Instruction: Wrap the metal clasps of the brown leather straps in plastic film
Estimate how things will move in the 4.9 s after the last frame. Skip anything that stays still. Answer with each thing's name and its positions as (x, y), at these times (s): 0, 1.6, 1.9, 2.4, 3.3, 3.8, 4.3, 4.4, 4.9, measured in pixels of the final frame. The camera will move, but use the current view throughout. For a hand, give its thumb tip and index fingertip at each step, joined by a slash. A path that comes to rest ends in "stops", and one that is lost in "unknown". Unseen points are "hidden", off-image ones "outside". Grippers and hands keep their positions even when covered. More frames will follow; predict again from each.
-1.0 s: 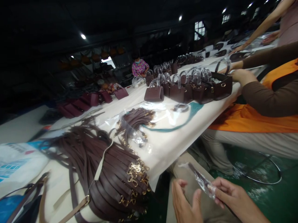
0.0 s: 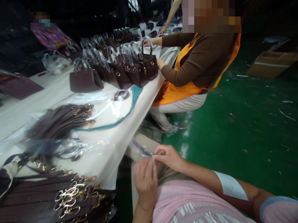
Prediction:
brown leather strap with gold clasps: (149, 154) (251, 165) (230, 169) (192, 156) (187, 152) (183, 146) (182, 115) (182, 109) (174, 120)
clear plastic film sleeve: (141, 149) (203, 125) (237, 145) (186, 146) (171, 142) (167, 142) (157, 125) (167, 127) (176, 125)
left hand: (157, 164)/(156, 160) (250, 156)/(247, 159) (221, 158)/(221, 163) (186, 151)/(189, 157) (182, 150)/(185, 157) (165, 139)/(165, 143) (148, 110)/(144, 113) (162, 110)/(157, 112) (167, 103)/(162, 106)
right hand: (151, 158)/(155, 158) (248, 159)/(240, 146) (220, 155)/(220, 157) (189, 156)/(189, 156) (183, 146)/(185, 150) (187, 145)/(181, 137) (198, 118)/(182, 103) (189, 112)/(176, 97) (177, 105)/(167, 88)

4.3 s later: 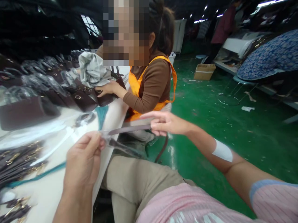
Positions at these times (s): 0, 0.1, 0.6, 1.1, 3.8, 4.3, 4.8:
brown leather strap with gold clasps: (140, 128) (136, 123) (131, 135) (138, 136) hidden (110, 194) (115, 198)
clear plastic film sleeve: (116, 145) (125, 144) (134, 139) (141, 139) hidden (108, 175) (115, 185)
left hand: (105, 132)/(104, 136) (118, 129)/(116, 132) (121, 122)/(118, 125) (129, 121)/(126, 128) unknown
right hand: (149, 128)/(138, 117) (140, 125)/(129, 114) (129, 122)/(118, 108) (135, 125)/(125, 113) (111, 118)/(92, 98) (118, 162)/(108, 164) (121, 173)/(109, 176)

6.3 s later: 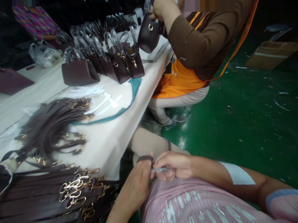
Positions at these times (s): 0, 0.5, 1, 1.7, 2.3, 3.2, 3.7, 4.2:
brown leather strap with gold clasps: (151, 163) (148, 164) (127, 154) (149, 141) (136, 137) (154, 141) (128, 127) (156, 138)
clear plastic film sleeve: (159, 169) (153, 172) (115, 164) (142, 143) (129, 139) (154, 143) (125, 124) (156, 138)
left hand: (146, 173)/(155, 157) (148, 175)/(154, 170) (113, 180)/(125, 167) (143, 148)/(148, 145) (124, 143)/(133, 130) (153, 148)/(161, 141) (114, 122)/(120, 110) (155, 141)/(162, 137)
right hand: (154, 168)/(153, 177) (153, 169)/(153, 172) (141, 156)/(130, 138) (153, 145)/(152, 143) (149, 149)/(142, 142) (153, 125)/(154, 128) (151, 157)/(145, 156) (157, 130)/(158, 130)

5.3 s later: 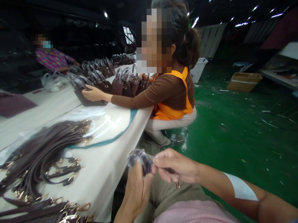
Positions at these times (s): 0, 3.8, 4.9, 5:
brown leather strap with gold clasps: (141, 161) (111, 172) (145, 160) (145, 163)
clear plastic film sleeve: (140, 160) (110, 172) (145, 159) (145, 162)
white paper tie strip: hidden (135, 150) (151, 160) (151, 159)
right hand: (153, 159)/(154, 172) (132, 146)/(136, 145) (152, 159)/(155, 164) (152, 159)/(154, 165)

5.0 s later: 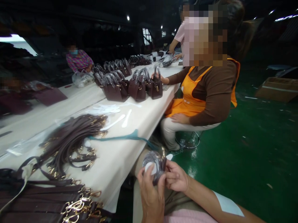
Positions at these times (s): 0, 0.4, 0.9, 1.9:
brown leather strap with gold clasps: (154, 166) (158, 168) (171, 187) (168, 199)
clear plastic film sleeve: (154, 165) (158, 168) (170, 185) (168, 201)
white paper tie strip: (160, 162) (170, 173) (173, 185) (167, 195)
left hand: (160, 175)/(150, 164) (160, 174)/(160, 170) (173, 192)/(174, 188) (165, 190)/(167, 195)
right hand: (161, 163)/(162, 169) (165, 175)/(166, 178) (176, 190)/(178, 196) (168, 196)/(173, 201)

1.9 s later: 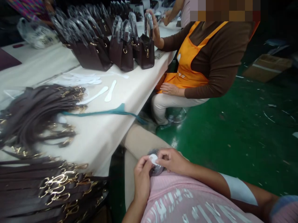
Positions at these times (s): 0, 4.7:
brown leather strap with gold clasps: (155, 163) (95, 70)
clear plastic film sleeve: (155, 164) (95, 70)
white paper tie strip: (154, 160) (94, 69)
left hand: (152, 157)/(154, 160) (61, 182)/(83, 157)
right hand: (155, 161)/(159, 164) (87, 159)/(93, 164)

